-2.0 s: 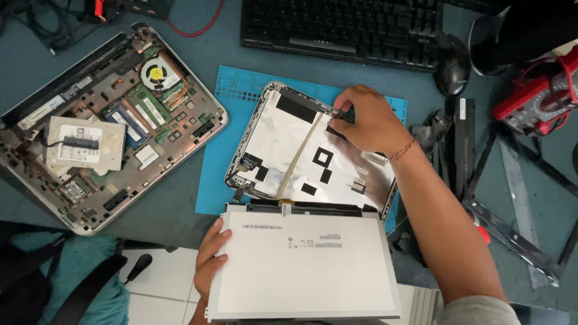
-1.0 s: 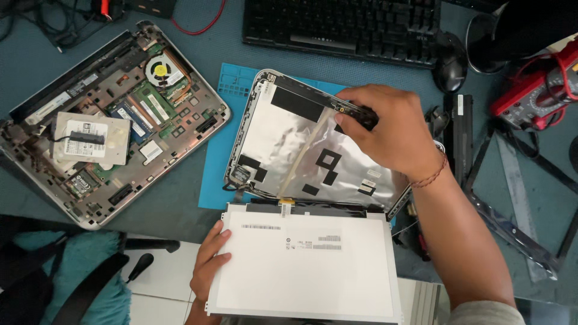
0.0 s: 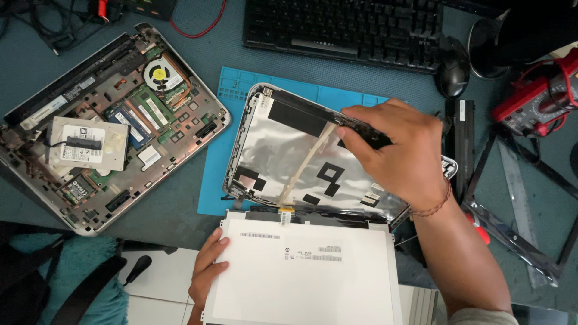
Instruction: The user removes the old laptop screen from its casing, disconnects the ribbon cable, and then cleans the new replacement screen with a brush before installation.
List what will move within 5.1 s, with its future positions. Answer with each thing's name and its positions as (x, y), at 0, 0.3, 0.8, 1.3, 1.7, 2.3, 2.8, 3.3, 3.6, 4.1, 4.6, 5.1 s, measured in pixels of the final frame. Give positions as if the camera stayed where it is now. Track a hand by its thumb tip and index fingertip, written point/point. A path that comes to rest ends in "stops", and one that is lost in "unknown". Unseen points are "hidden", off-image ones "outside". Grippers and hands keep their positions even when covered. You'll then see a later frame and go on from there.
white-backed LCD screen panel: (303, 270) (302, 270) (311, 266) (334, 232) (327, 232) (324, 191) (303, 263) (296, 258) (296, 261) (295, 255) (282, 252) (281, 251)
foil-lined laptop lid casing: (332, 161) (332, 161) (319, 149) (315, 155) (321, 157) stops
left hand: (232, 288)/(229, 268) (229, 285)/(228, 265) (228, 284)/(235, 270) (245, 266)/(253, 234) (261, 250)/(251, 224) (230, 199)/(240, 193) (208, 264)/(231, 276) (212, 272)/(216, 250) (219, 272)/(215, 250) (217, 268)/(208, 234) (193, 275)/(199, 226) (186, 269)/(197, 230)
right hand: (338, 132)/(348, 119) (338, 133)/(348, 122) (329, 117)/(333, 106) (324, 119)/(325, 114) (467, 198)/(412, 174) (407, 214)/(419, 207) (392, 287)/(380, 285) (383, 281)/(376, 271) (398, 267)/(398, 261) (409, 251)/(410, 250) (418, 247)/(421, 269) (417, 251)/(423, 288)

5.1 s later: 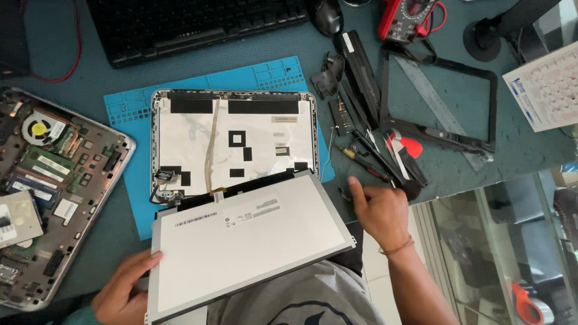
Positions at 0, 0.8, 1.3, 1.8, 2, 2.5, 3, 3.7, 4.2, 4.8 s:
white-backed LCD screen panel: (247, 243) (245, 244) (244, 246) (254, 247) (254, 245) (259, 235) (266, 233) (257, 229) (253, 225) (250, 224)
small black plastic hinge cover: (344, 194) (349, 196) (371, 194) (349, 194) stops
left hand: (158, 299)/(152, 259) (156, 298)/(152, 261) (156, 299)/(153, 261) (172, 269)/(136, 236) (170, 259)/(126, 204) (191, 249)/(151, 201) (198, 250)/(161, 202) (177, 251)/(168, 200) (168, 240)/(159, 213) (146, 227)/(159, 205)
right hand: (351, 187)/(371, 216) (344, 205)/(346, 192) (370, 200)/(367, 194) (340, 219)/(330, 205) (319, 199)/(316, 183) (322, 192)/(321, 175) (328, 185)/(325, 172) (312, 198)/(318, 180) (312, 197)/(318, 180) (305, 200)/(307, 187)

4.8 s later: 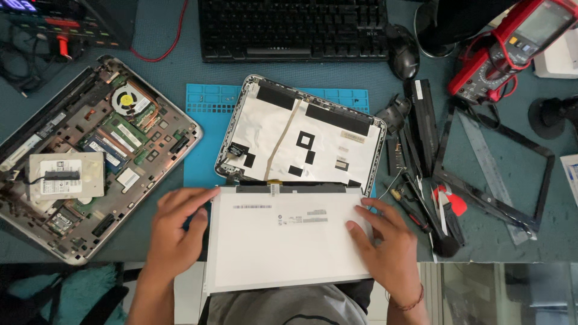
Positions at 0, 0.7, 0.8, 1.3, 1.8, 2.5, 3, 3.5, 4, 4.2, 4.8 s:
white-backed LCD screen panel: (289, 237) (291, 231) (291, 230) (290, 224) stops
foil-lined laptop lid casing: (302, 141) (302, 141) (302, 141) (302, 141) (302, 141) (306, 134) (311, 127) (313, 123) stops
left hand: (203, 214)/(218, 197) (215, 216)/(223, 199) (214, 215)/(223, 199) (211, 209)/(219, 196) (222, 190)/(227, 185) (306, 105)/(308, 94) (309, 96)/(308, 77) (310, 90)/(312, 74) (314, 82)/(308, 91) (317, 83)/(310, 91) (308, 90)/(306, 71)
right hand: (353, 230)/(357, 217) (334, 237)/(358, 214) (333, 237)/(357, 214) (330, 238)/(351, 215) (369, 216)/(381, 201) (316, 105)/(318, 94) (320, 97)/(323, 86) (323, 92)/(325, 81) (325, 90)/(326, 80) (324, 89)/(326, 80) (322, 88)/(322, 76)

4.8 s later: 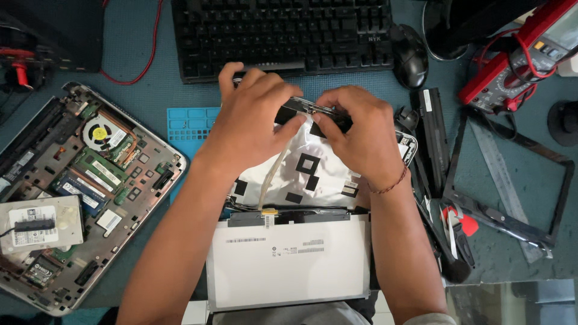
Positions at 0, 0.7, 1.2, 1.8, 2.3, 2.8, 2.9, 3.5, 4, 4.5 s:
beige ribbon cable: (275, 166) (286, 147) (293, 133) (294, 127) (294, 127) (295, 122) stops
left hand: (303, 123)/(300, 102) (295, 146)/(287, 136) (286, 157)/(281, 148) (287, 155)/(282, 142) (283, 148)/(284, 136) (286, 143)/(290, 144) (287, 140)/(289, 144) (287, 142)/(288, 144) (293, 142)/(298, 137) (292, 132)/(292, 139)
right hand: (319, 120)/(318, 109) (316, 121)/(317, 114) (317, 122)/(316, 116) (314, 121)/(315, 116) (309, 126)/(314, 115) stops

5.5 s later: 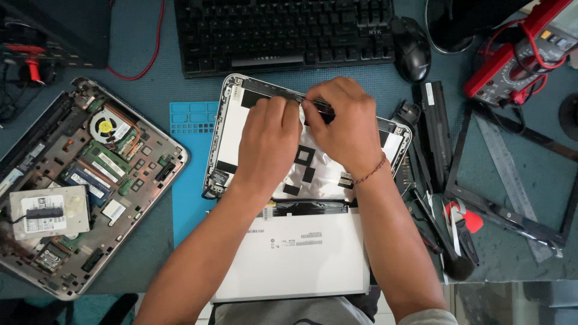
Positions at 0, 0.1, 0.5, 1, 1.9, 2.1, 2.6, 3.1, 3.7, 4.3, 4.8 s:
white-backed LCD screen panel: (288, 251) (288, 251) (288, 251) (288, 251) (288, 251) (288, 251) (288, 251) (288, 251) (287, 259) (286, 277) (292, 291)
foil-lined laptop lid casing: (305, 150) (304, 150) (304, 151) (302, 150) (302, 149) (302, 149) (301, 152) (300, 152) (297, 152) (281, 168) (285, 181)
beige ribbon cable: hidden hidden hidden (252, 196) (251, 185) (250, 177) (186, 319) stops
left hand: (294, 114)/(295, 112) (293, 115)/(293, 114) (294, 117)/(292, 116) (294, 132)/(291, 126) (273, 120)/(273, 120) (267, 132)/(266, 123) (239, 255)/(212, 186) (224, 234)/(195, 210) (220, 242)/(212, 237) (216, 262)/(216, 255) (220, 271)/(206, 254)
right hand: (307, 107)/(308, 105) (306, 109)/(308, 106) (305, 109)/(308, 108) (306, 108)/(309, 105) (309, 116)/(306, 103) (312, 120)/(306, 102) (313, 124)/(307, 100) (310, 121)/(305, 102) (306, 119)/(306, 106) (272, 166)/(274, 112) (275, 177)/(274, 131)

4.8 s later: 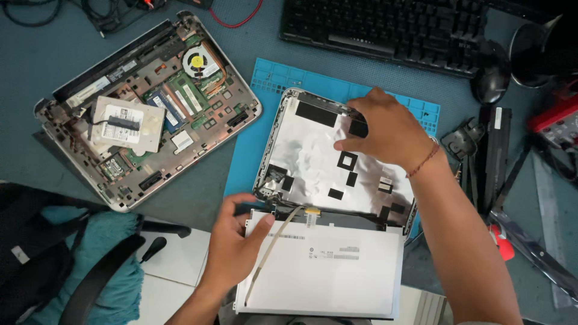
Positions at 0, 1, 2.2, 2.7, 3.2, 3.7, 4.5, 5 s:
beige ribbon cable: (267, 252) (266, 252) (270, 250) (266, 250) (285, 255) (292, 262) (265, 261) (266, 259)
left hand: (270, 223)/(256, 205) (271, 224)/(250, 196) (268, 224)/(267, 203) (268, 224)/(268, 209) (271, 211)/(278, 204) (270, 214)/(277, 213) (272, 225)/(279, 219) (269, 220)/(274, 203)
right hand: (340, 152)/(348, 110) (266, 212)/(258, 206) (282, 197)/(273, 196) (284, 202)/(273, 203) (287, 207)/(284, 207) (292, 213)/(288, 208) (286, 215)/(279, 217) (343, 264)/(322, 206)

